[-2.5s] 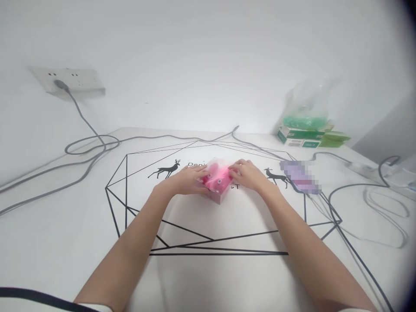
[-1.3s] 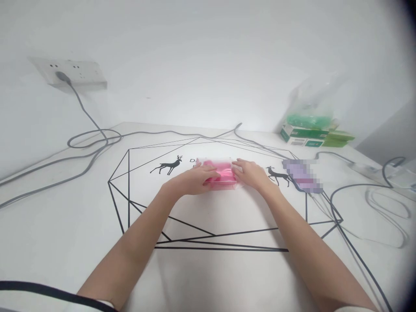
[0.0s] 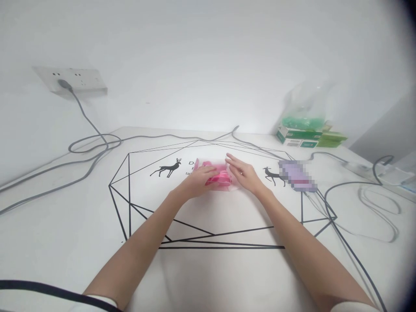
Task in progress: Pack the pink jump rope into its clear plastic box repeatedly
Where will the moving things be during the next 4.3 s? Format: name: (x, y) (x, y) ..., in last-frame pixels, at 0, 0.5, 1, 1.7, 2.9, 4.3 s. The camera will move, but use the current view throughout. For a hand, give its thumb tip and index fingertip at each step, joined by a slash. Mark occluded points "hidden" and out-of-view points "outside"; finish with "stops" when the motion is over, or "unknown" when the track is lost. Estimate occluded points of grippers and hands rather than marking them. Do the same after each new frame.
left hand: (221, 181)/(224, 176) (225, 182)/(229, 170) (224, 185)/(229, 177) (228, 192)/(233, 188) (227, 192)/(232, 186) (229, 195)/(234, 184)
right hand: (231, 168)/(223, 160) (231, 173)/(226, 162) (236, 176)/(228, 167) (231, 187)/(230, 165) (235, 170)/(227, 157) (228, 184)/(220, 170)

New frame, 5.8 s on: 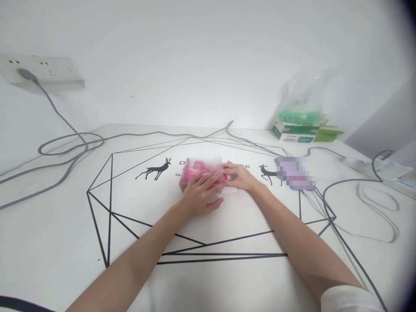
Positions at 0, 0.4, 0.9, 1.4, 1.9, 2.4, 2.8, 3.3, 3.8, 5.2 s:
pink jump rope: (205, 173) (207, 174) (207, 176) (206, 176) (205, 176) (206, 175) (209, 177) (211, 176) (215, 175) (220, 174)
left hand: (221, 197)/(225, 186) (223, 197)/(227, 186) (228, 204)/(228, 207) (246, 211)/(236, 192) (248, 212)/(240, 194) stops
right hand: (222, 183)/(217, 177) (220, 184)/(215, 178) (219, 181)/(214, 173) (220, 181)/(214, 173) (218, 184)/(211, 169) (218, 183)/(213, 174) (224, 181)/(217, 173) (222, 183)/(214, 173) (224, 183)/(217, 177) (229, 184)/(221, 174)

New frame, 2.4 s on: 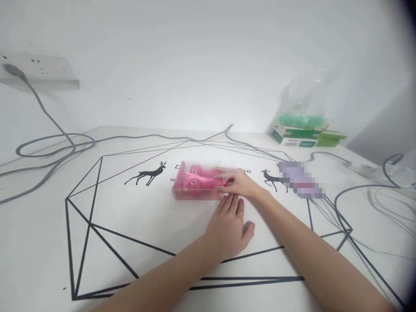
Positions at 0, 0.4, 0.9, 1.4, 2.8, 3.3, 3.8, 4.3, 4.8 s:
pink jump rope: (204, 180) (207, 182) (210, 180) (214, 179) (220, 179) (222, 179) (222, 178) (224, 179) (229, 177)
right hand: (217, 189)/(212, 179) (225, 187)/(217, 178) (222, 189)/(213, 178) (224, 189)/(217, 182) (229, 190)/(221, 178) (235, 188)/(227, 182) (233, 188)/(222, 168) (235, 186)/(228, 173) (238, 184)/(231, 170)

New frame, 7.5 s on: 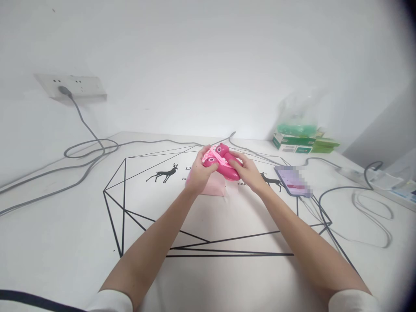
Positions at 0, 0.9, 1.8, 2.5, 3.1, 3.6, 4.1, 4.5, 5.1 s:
left hand: (218, 164)/(210, 145) (215, 163)/(205, 140) (219, 157)/(216, 145) (211, 157)/(207, 141) (207, 149)/(210, 140) (195, 143)/(208, 140) (219, 159)/(216, 143) (216, 158)/(214, 144) (214, 156)/(212, 142)
right hand: (229, 159)/(227, 152) (221, 175)/(217, 172) (219, 178)/(218, 170) (222, 180)/(219, 175) (218, 181)/(216, 175) (220, 182)/(218, 175) (221, 182)/(216, 174) (224, 182)/(217, 176) (226, 184)/(218, 176)

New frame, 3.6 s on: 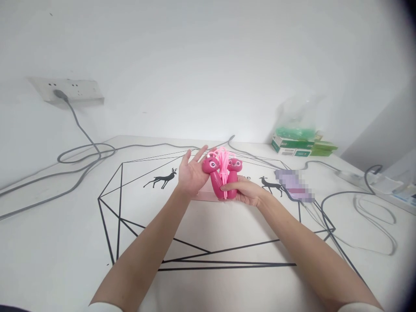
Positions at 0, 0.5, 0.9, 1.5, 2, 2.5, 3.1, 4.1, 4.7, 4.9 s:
left hand: (194, 148)/(208, 145) (220, 165)/(216, 149) (217, 164)/(214, 149) (214, 162)/(212, 148) (215, 163)/(216, 148) (220, 163)/(215, 147) (204, 148)/(211, 142) (224, 169)/(218, 149) (222, 167)/(214, 150) (219, 167)/(211, 149)
right hand: (221, 189)/(218, 182) (222, 189)/(217, 181) (225, 190)/(218, 182) (227, 191)/(218, 183) (232, 194)/(222, 187) (223, 189)/(217, 179) (223, 188)/(219, 179) (225, 187)/(218, 181) (224, 181)/(220, 179) (226, 182)/(222, 179)

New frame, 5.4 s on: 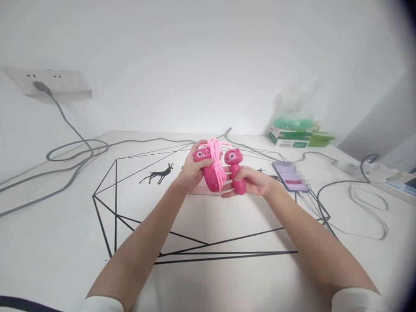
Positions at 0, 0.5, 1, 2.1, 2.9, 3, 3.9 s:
pink jump rope: (218, 166) (218, 168) (220, 168) (222, 167) (223, 170) (222, 170) (228, 165)
left hand: (214, 161)/(208, 143) (214, 163)/(210, 143) (219, 164)/(212, 145) (197, 142)/(207, 138) (216, 157)/(211, 142) (216, 158)/(210, 142) unknown
right hand: (233, 182)/(217, 173) (236, 186)/(217, 176) (224, 183)/(217, 179) (222, 184)/(216, 176) (227, 184)/(218, 179) stops

